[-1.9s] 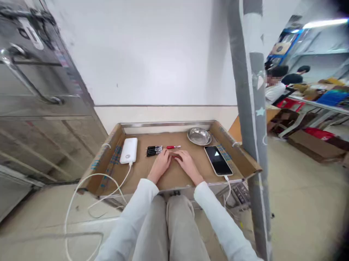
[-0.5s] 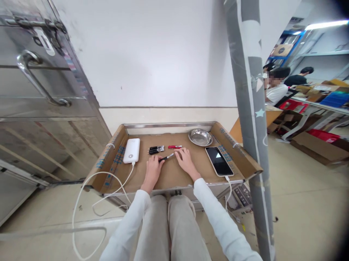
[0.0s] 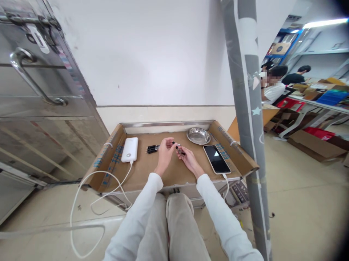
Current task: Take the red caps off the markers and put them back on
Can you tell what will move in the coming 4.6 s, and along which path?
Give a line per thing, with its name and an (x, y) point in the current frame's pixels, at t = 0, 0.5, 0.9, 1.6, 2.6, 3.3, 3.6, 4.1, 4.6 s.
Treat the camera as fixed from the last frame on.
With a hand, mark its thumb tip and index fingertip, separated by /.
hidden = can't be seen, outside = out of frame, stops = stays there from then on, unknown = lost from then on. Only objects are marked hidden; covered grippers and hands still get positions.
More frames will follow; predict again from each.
black-capped marker: (179, 149) (176, 151) (173, 149) stops
black-capped marker: (154, 151) (154, 151) (154, 151) (154, 151) (170, 154) (171, 152) (173, 151) stops
left hand: (176, 144)/(173, 140) (170, 150)/(171, 150) (167, 155)/(171, 151) (169, 150)/(170, 150) (172, 155)/(174, 152) (167, 151)/(168, 150) (172, 154)/(174, 154) (173, 158)/(174, 157) (170, 152)/(171, 152)
right hand: (183, 148)/(178, 148) (177, 151)/(174, 150) (176, 157)/(172, 153) (180, 151)/(177, 150) (174, 150)/(172, 152) (180, 151)/(180, 149) (175, 155)/(173, 156) (179, 156)/(178, 156) (180, 152)/(176, 151)

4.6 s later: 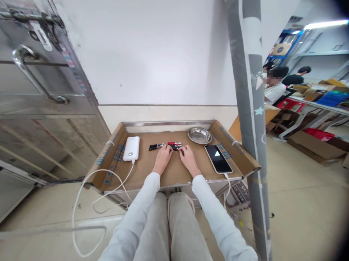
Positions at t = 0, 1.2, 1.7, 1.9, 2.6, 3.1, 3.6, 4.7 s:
black-capped marker: (156, 148) (180, 152) (175, 152) stops
black-capped marker: (156, 146) (156, 146) (156, 146) (156, 146) (156, 146) (156, 146) (157, 146) (173, 155)
left hand: (172, 151)/(173, 151) (178, 150)/(176, 145) (169, 151)/(169, 150) (172, 155)/(174, 153) (173, 159)/(174, 159) (171, 152)/(172, 152) (156, 147)/(155, 147) (173, 157)/(172, 157)
right hand: (181, 151)/(178, 150) (183, 150)/(179, 152) (183, 151)/(182, 149) (179, 154)/(176, 151) (180, 157)/(178, 158) (182, 153)/(179, 153) (182, 152)/(179, 152) (188, 149)/(183, 148)

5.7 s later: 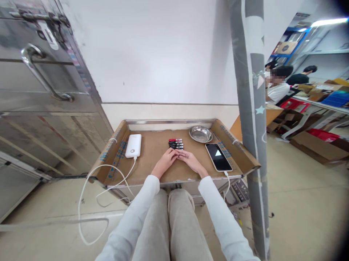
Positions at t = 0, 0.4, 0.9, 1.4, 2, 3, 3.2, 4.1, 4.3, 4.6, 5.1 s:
black-capped marker: (177, 153) (177, 150) (176, 151) (176, 150) (176, 150) (176, 148) (175, 148) (177, 146) (175, 145) (160, 143) (158, 143)
left hand: (177, 156)/(179, 156) (175, 155)/(175, 155) (173, 153)/(173, 153) (166, 147)/(166, 147) (161, 146)/(161, 143) (173, 147)/(174, 146) (173, 147)/(174, 146) (175, 148)/(174, 147) (174, 148)/(174, 146) (162, 144)/(162, 144) (171, 148)/(172, 146)
right hand: (178, 157)/(175, 150) (181, 154)/(176, 147) (182, 154)/(179, 155) (186, 149)/(184, 145) (188, 150)/(184, 147) (182, 147)/(179, 146) (181, 147)/(178, 146) (184, 146)/(183, 146) (180, 149)/(177, 142) (185, 149)/(181, 144) (182, 148)/(181, 148)

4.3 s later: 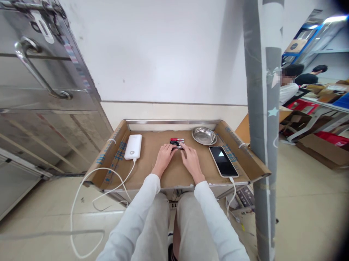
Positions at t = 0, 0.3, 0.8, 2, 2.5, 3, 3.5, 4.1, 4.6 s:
black-capped marker: (178, 148) (178, 148) (178, 147) (178, 148) (177, 152) (169, 147) (159, 147) stops
black-capped marker: (177, 147) (161, 145) stops
left hand: (176, 150)/(176, 148) (163, 146)/(163, 145) (173, 150)/(174, 148) (176, 152)/(177, 152) (179, 153)/(180, 151) (173, 148)/(173, 146) (163, 149)/(165, 147) (175, 147)/(175, 148) (176, 148)/(178, 147)
right hand: (182, 152)/(180, 144) (187, 151)/(183, 147) (184, 151)/(183, 150) (180, 152)/(178, 152) (189, 147)/(186, 147) (181, 154)/(176, 142) (185, 151)/(181, 145) (182, 148)/(181, 148) (180, 149)/(179, 149)

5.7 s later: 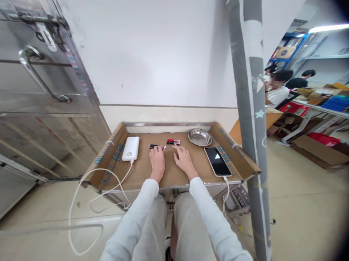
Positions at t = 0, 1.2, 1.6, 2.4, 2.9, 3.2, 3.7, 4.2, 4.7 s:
black-capped marker: (173, 144) (173, 144) (173, 144) (176, 147) (175, 151) (159, 151) (155, 151) stops
left hand: (164, 150)/(163, 148) (174, 148)/(174, 150) (173, 149)/(175, 149) (178, 152)/(179, 145) (176, 152)/(176, 150) (162, 153)/(162, 150) (162, 153)/(164, 150) (171, 150)/(172, 151) (175, 150)/(176, 150)
right hand: (176, 154)/(173, 147) (180, 149)/(177, 149) (178, 149)/(175, 149) (185, 149)/(183, 149) (181, 152)/(177, 148) (178, 154)/(173, 145) (179, 146)/(176, 140) (178, 150)/(176, 150) (178, 149)/(175, 150)

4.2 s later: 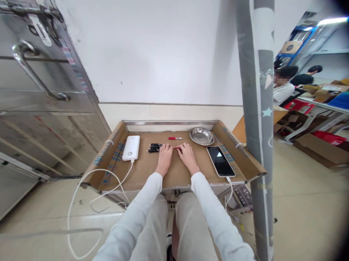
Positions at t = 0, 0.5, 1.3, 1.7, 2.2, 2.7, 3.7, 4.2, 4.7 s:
red-capped marker: (176, 138) (176, 138) (176, 155) (175, 151) (157, 155) (157, 153) (168, 156) (179, 144) (177, 145)
left hand: (173, 150)/(173, 150) (176, 149)/(177, 149) (181, 154)/(180, 153) (175, 153)/(176, 151) (161, 154)/(164, 149) (173, 156)/(176, 157) (164, 159)/(165, 157) (177, 141)/(175, 137) (171, 144)/(171, 143)
right hand: (179, 149)/(177, 149) (180, 148)/(177, 149) (186, 150)/(182, 148) (182, 153)/(178, 150) (182, 157)/(182, 151) (183, 157)/(182, 151) (178, 153)/(175, 149) (182, 144)/(178, 145) (180, 147)/(178, 145)

